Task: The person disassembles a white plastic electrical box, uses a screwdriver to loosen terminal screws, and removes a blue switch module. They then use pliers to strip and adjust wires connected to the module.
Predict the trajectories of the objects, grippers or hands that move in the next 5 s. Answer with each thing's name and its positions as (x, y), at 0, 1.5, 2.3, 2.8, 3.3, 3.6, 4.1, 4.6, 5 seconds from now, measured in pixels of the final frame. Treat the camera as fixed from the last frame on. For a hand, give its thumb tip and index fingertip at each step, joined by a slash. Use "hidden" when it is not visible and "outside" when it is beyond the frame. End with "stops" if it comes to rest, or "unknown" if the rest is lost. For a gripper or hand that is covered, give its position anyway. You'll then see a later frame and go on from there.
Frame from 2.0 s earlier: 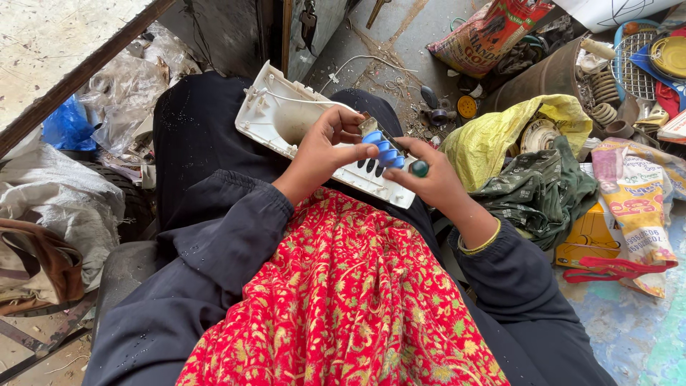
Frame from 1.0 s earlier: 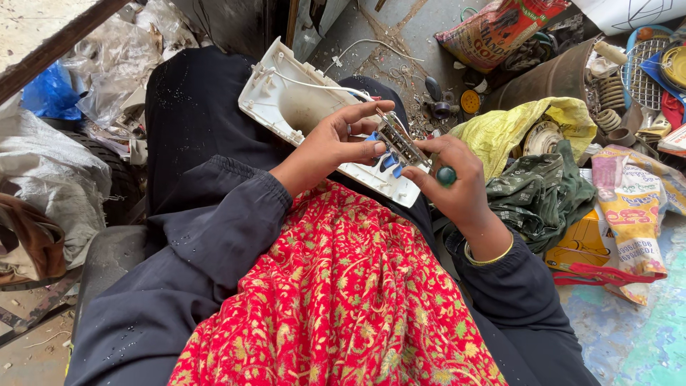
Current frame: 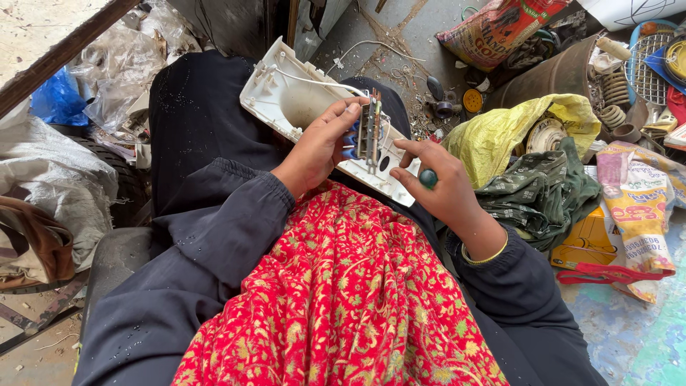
switch module with blue buttons: (367, 131) (330, 120) (325, 118) (308, 109) (328, 118) (338, 119) (384, 180) (346, 140) (340, 190)
white plastic electrical box: (325, 119) (325, 119) (325, 119) (325, 133) (317, 116) (317, 110) (346, 163) (350, 136) (356, 158)
green-handled screwdriver: (427, 177) (432, 184) (510, 181) (390, 152) (377, 153) (375, 153) (421, 162) (406, 136) (405, 148)
left hand: (352, 107)/(369, 103) (319, 92)/(340, 99) (312, 86)/(339, 101) (301, 73)/(317, 71) (324, 81)/(343, 89) (335, 78)/(355, 87) (402, 151)/(406, 145) (349, 101)/(364, 98) (332, 161)/(365, 151)
right hand: (394, 174)/(397, 144) (361, 201)/(346, 184) (636, 203)/(591, 179) (404, 177)/(401, 158) (375, 182)/(389, 152) (371, 189)/(381, 155) (424, 183)/(412, 166) (417, 170)/(414, 142) (422, 175)/(410, 152)

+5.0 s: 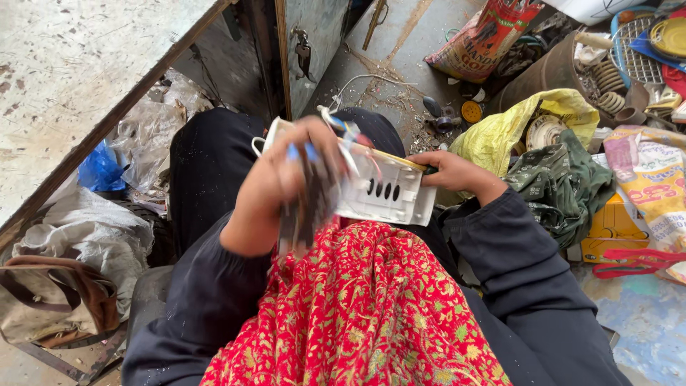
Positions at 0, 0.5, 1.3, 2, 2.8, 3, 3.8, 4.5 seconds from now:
switch module with blue buttons: (308, 198) (276, 151) (308, 164) (352, 174) (356, 169) (353, 167) stops
white plastic electrical box: (352, 175) (346, 165) (351, 165) (319, 140) stops
green-handled screwdriver: (392, 159) (397, 149) (396, 182) (363, 176) stops
left hand: (291, 174)/(330, 164) (255, 106)/(293, 116) (296, 118)/(324, 136) (354, 139)/(366, 149) (349, 137)/(360, 139) (345, 134)/(354, 135) (349, 137)/(360, 141) (353, 138)/(358, 142)
right hand: (418, 182)/(404, 162) (417, 170)/(404, 146) (400, 196)/(386, 179) (393, 171)/(392, 161) (368, 195)/(376, 172) (365, 201)/(371, 178) (359, 211)/(373, 200) (351, 205)/(381, 198)

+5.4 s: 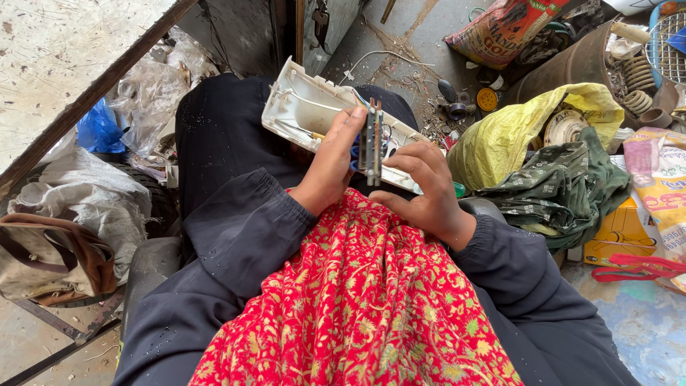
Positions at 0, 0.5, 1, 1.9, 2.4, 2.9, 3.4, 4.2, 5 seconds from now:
switch module with blue buttons: (371, 143) (378, 137) (385, 129) (396, 147) (401, 151) (391, 136) (334, 128) (351, 138) (354, 149)
left hand: (356, 110)/(373, 112) (362, 120)/(362, 117) (381, 140)/(381, 101) (382, 161)/(388, 111) (389, 164)/(387, 123) (395, 165)/(385, 123) (324, 91)/(345, 96) (357, 120)/(358, 108) (367, 123)/(360, 124)
right hand: (373, 195)/(390, 164) (400, 160)/(403, 152) (392, 176)/(404, 130) (394, 179)/(404, 129) (398, 177)/(405, 132) (391, 183)/(403, 130) (394, 170)/(398, 130) (377, 176)/(381, 141) (359, 188)/(377, 177)

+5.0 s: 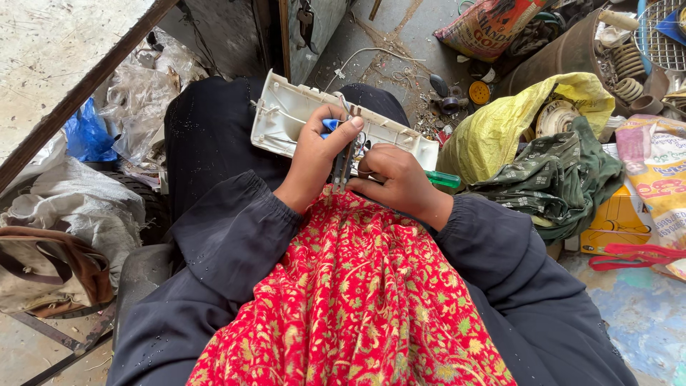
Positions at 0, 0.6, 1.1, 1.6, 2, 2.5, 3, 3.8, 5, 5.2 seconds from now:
switch module with blue buttons: (344, 150) (336, 152) (333, 148) (324, 138) (312, 132) (316, 134) (301, 133) (295, 136) (298, 169) (298, 170)
left hand: (356, 123)/(350, 124) (344, 116)/(346, 123) (341, 114)/(342, 117) (319, 103)/(322, 111) (299, 95)/(307, 102) (315, 101)/(317, 106) (300, 102)/(291, 110) (301, 109)/(301, 107) (309, 146)/(310, 149) (306, 144)/(305, 146)
right hand: (351, 189)/(368, 177) (349, 183)/(365, 180) (340, 180)/(374, 177) (334, 186)/(364, 174) (326, 177)/(348, 166) (325, 179)/(350, 170) (315, 156)/(339, 168) (324, 158)/(335, 120) (312, 176)/(340, 170) (311, 174)/(338, 170)

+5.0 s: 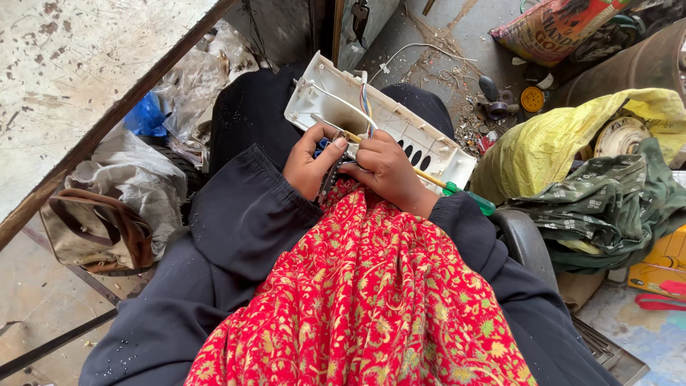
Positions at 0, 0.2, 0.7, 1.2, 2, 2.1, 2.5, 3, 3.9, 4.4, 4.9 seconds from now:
switch module with blue buttons: (328, 163) (328, 164) (332, 172) (322, 170) (322, 175) (323, 176) (326, 174) (320, 162) (316, 167) (315, 164) (314, 162)
left hand: (342, 141)/(342, 144) (339, 140)/(338, 140) (332, 140)/(337, 141) (340, 178)/(327, 150) (336, 183)/(329, 159) (336, 187)/(332, 161) (335, 192)/(335, 160) (332, 165)/(324, 142) (332, 178)/(326, 151) (328, 176)/(322, 149) (326, 175)/(322, 147)
right hand: (341, 172)/(370, 168) (341, 170)/(368, 168) (347, 171)/(369, 165) (352, 165)/(346, 152) (338, 196)/(360, 175) (338, 191)/(360, 175) (337, 183)/(358, 173) (342, 163)/(369, 171) (341, 172)/(341, 160) (362, 149)/(353, 153) (353, 159)/(350, 148)

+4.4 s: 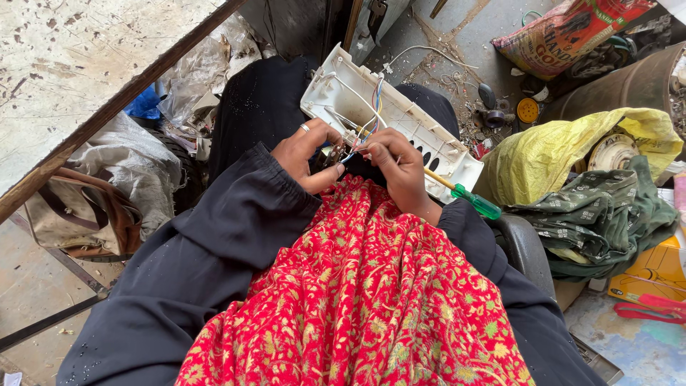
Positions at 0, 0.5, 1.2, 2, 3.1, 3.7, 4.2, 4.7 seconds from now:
switch module with blue buttons: (326, 159) (325, 156) (329, 157) (333, 164) (340, 170) (338, 160) (320, 141) (339, 155)
left hand: (338, 171)/(334, 144) (337, 170)/(334, 142) (344, 169)/(336, 142) (343, 179)/(343, 151) (352, 185)/(353, 158) (355, 169)/(348, 145) (335, 136)/(322, 121) (352, 164)/(345, 142)
right hand: (374, 147)/(364, 150) (365, 155)/(362, 145) (351, 167)/(349, 154) (352, 169)/(351, 159) (360, 172)/(359, 161) (349, 174)/(362, 166) (346, 162)/(366, 156) (345, 177)/(351, 157)

